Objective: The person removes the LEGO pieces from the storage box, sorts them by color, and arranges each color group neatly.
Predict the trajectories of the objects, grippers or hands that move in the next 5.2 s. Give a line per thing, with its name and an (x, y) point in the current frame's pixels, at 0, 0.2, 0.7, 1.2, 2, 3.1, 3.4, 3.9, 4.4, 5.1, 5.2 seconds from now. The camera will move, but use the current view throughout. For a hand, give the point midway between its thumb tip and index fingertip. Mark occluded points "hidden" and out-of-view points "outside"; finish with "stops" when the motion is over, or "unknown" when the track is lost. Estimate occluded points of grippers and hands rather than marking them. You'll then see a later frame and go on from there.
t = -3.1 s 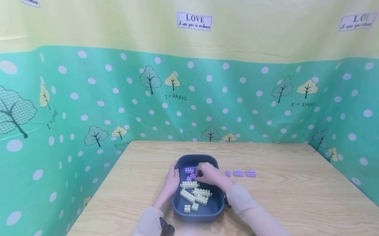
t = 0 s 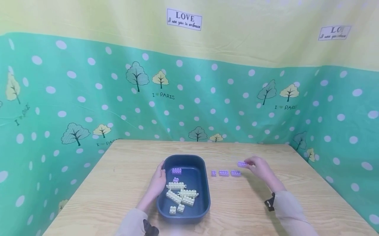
purple rectangular LEGO brick: (242, 165) (245, 166) (248, 169) (248, 173) stops
right hand: (244, 166) (247, 168) (250, 171) (248, 173) (248, 176) (220, 161) (202, 162) (184, 166) (179, 169) (178, 173) (177, 174)

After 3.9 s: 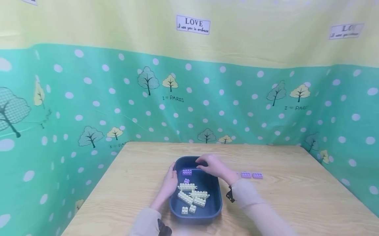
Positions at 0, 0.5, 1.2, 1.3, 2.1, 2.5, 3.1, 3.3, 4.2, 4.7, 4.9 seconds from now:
purple rectangular LEGO brick: (187, 172) (187, 172) (187, 172) (187, 172) (191, 174) (189, 167) (202, 159) (216, 156) (264, 162) (273, 169) (273, 173)
right hand: (194, 166) (189, 170) (188, 174) (187, 174) (191, 176) (188, 169) (203, 161) (217, 158) (266, 164) (276, 172) (275, 175)

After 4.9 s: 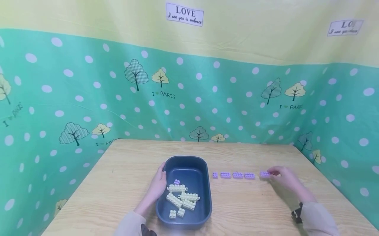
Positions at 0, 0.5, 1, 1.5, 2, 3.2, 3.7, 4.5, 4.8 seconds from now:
right hand: (267, 176) (266, 178) (265, 179) (264, 179) (264, 180) (221, 160) (192, 164) (175, 174) (175, 175)

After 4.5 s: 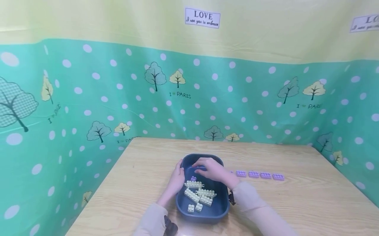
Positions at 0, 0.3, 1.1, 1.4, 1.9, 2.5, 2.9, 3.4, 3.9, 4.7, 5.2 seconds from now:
small square purple LEGO brick: (194, 179) (194, 179) (194, 178) (195, 178) (197, 178) (198, 177) (194, 172) (195, 168) (200, 167) (217, 165) (227, 165)
right hand: (192, 170) (192, 171) (192, 180) (194, 180) (195, 180) (195, 179) (192, 173) (193, 169) (198, 168) (214, 167) (225, 166)

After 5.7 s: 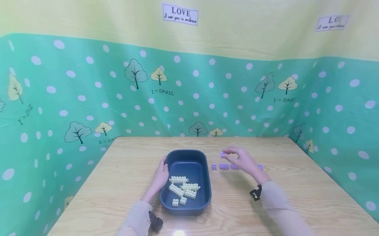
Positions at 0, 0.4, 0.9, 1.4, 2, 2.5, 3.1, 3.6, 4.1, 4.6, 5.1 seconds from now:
small square purple LEGO brick: (223, 155) (235, 155) (249, 155) (260, 158) (266, 161) (268, 163) (268, 165) (267, 167) stops
right hand: (221, 156) (234, 154) (249, 155) (260, 157) (266, 162) (268, 164) (268, 166) (267, 167) (268, 169) (268, 168) (269, 164)

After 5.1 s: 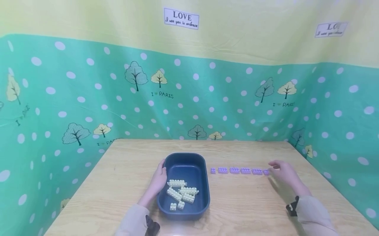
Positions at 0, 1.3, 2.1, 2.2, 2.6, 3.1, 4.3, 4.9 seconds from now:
long pale yellow LEGO brick: (176, 183) (176, 183) (176, 183) (176, 183) (176, 183) (177, 182) (178, 182) (179, 173)
right hand: (269, 168) (220, 157) (187, 170) (183, 172) (176, 180) (176, 184) (179, 183) (180, 175)

